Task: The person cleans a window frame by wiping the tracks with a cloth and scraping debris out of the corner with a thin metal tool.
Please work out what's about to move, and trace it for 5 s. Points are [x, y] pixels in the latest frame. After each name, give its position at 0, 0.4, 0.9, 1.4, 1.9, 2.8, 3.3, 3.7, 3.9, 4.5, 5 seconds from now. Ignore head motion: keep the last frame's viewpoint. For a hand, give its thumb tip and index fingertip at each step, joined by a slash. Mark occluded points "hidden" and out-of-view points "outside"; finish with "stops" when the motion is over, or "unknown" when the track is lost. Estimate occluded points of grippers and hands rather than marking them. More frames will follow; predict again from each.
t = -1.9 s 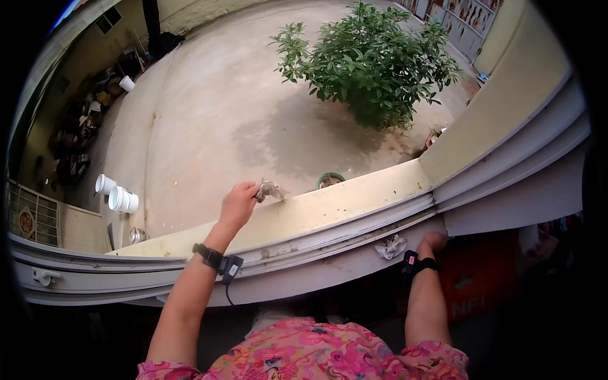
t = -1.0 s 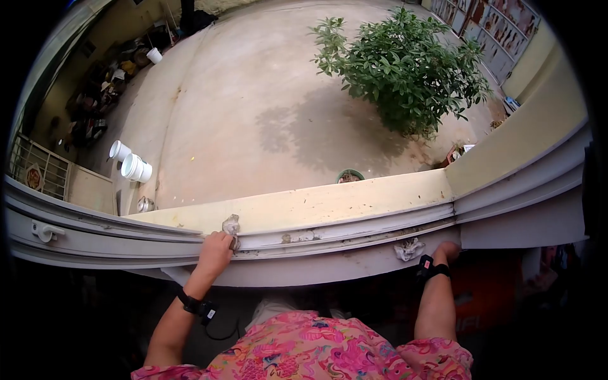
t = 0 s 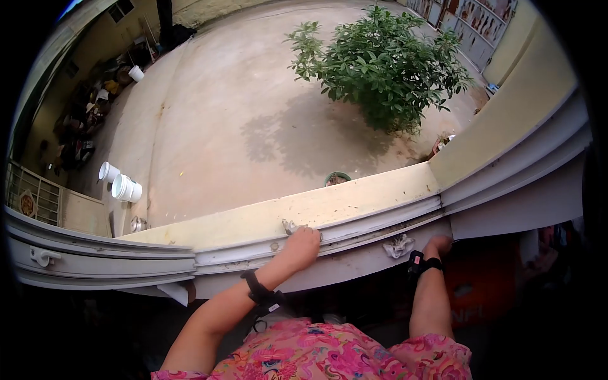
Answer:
dirty grey-brown cleaning cloth: [292, 228] [281, 227] [286, 231] [346, 217] [325, 222] [352, 218] [374, 216] [377, 217] [392, 210] [370, 226] [341, 233]
left hand: [313, 245]/[311, 242] [267, 240]/[271, 233] [279, 250]/[279, 249] [345, 230]/[348, 229] [307, 242]/[309, 240] [346, 207]/[346, 190] [374, 204]/[383, 203] [358, 220]/[386, 209] [367, 227]/[391, 222] [355, 231]/[373, 228] [327, 240]/[329, 239]

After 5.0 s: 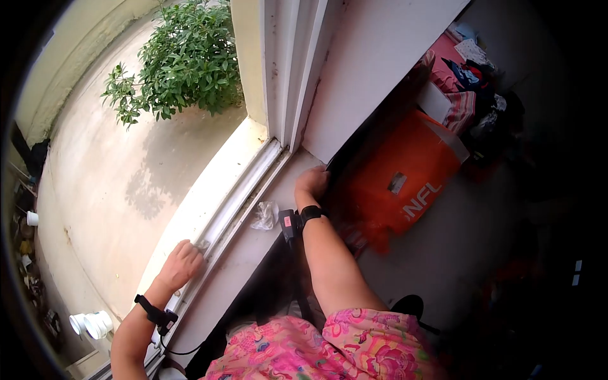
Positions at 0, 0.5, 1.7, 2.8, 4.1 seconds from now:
dirty grey-brown cleaning cloth: [201, 248] [160, 205] [168, 270] [164, 290] [161, 294]
left hand: [194, 263]/[195, 261] [156, 209]/[156, 198] [173, 289]/[176, 281] [165, 312]/[166, 307] [180, 309]/[173, 298]

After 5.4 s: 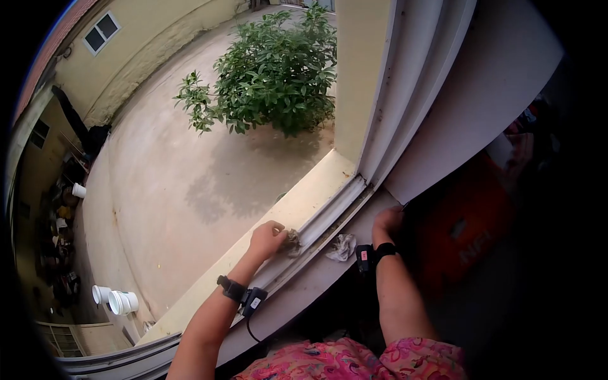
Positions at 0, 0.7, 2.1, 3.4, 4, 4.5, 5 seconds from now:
dirty grey-brown cleaning cloth: [291, 242] [304, 233] [247, 234] [266, 264] [219, 246] [221, 286] [244, 277]
left hand: [285, 231]/[280, 229] [291, 240]/[298, 221] [242, 240]/[246, 232] [261, 283]/[266, 274] [216, 250]/[215, 243] [218, 294]/[215, 288] [254, 287]/[253, 288]

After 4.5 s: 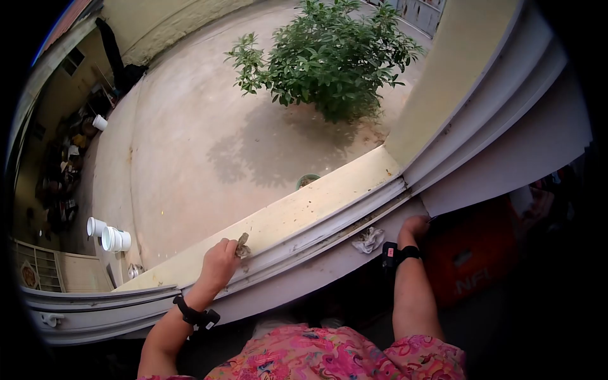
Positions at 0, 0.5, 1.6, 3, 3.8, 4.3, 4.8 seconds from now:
dirty grey-brown cleaning cloth: [242, 248] [266, 244] [263, 247] [398, 168] [370, 190] [393, 180] [397, 173]
left hand: [236, 256]/[236, 249] [274, 257]/[272, 257] [262, 268]/[267, 260] [403, 182]/[401, 181] [369, 202]/[374, 199] [383, 191]/[391, 186] [397, 185]/[396, 183]

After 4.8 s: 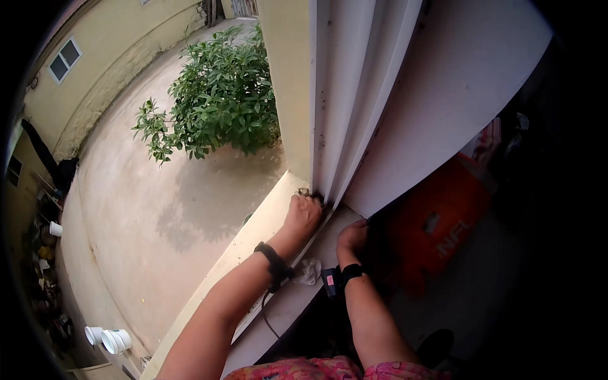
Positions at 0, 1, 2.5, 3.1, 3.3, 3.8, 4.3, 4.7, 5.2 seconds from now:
dirty grey-brown cleaning cloth: [308, 196] [297, 214] [268, 258] [251, 281] [245, 286] [185, 282] [247, 279] [239, 288] [194, 271]
left hand: [313, 208]/[311, 206] [295, 233]/[301, 227] [260, 277]/[269, 262] [249, 301]/[255, 290] [243, 301]/[248, 294] [186, 288]/[184, 280] [244, 303]/[250, 291] [244, 306]/[243, 302] [196, 279]/[194, 272]

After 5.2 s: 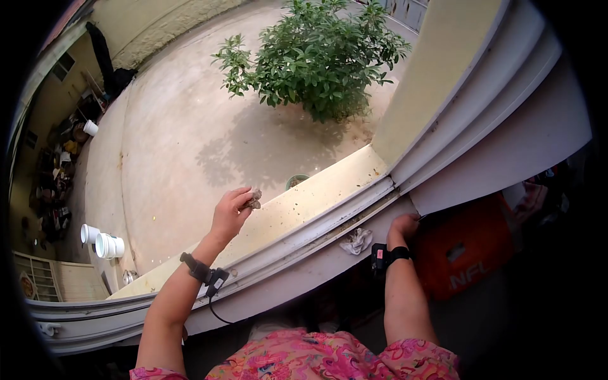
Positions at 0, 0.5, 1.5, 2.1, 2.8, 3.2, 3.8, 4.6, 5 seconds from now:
dirty grey-brown cleaning cloth: [253, 199] [280, 227] [194, 236] [177, 304] [176, 303] [176, 302] [181, 300] [195, 295] [249, 271]
left hand: [249, 207]/[252, 199] [273, 246]/[284, 238] [192, 245]/[191, 236] [180, 312]/[177, 308] [175, 309]/[174, 307] [181, 314]/[181, 310] [201, 304]/[202, 303] [201, 316]/[194, 305] [257, 296]/[254, 278]

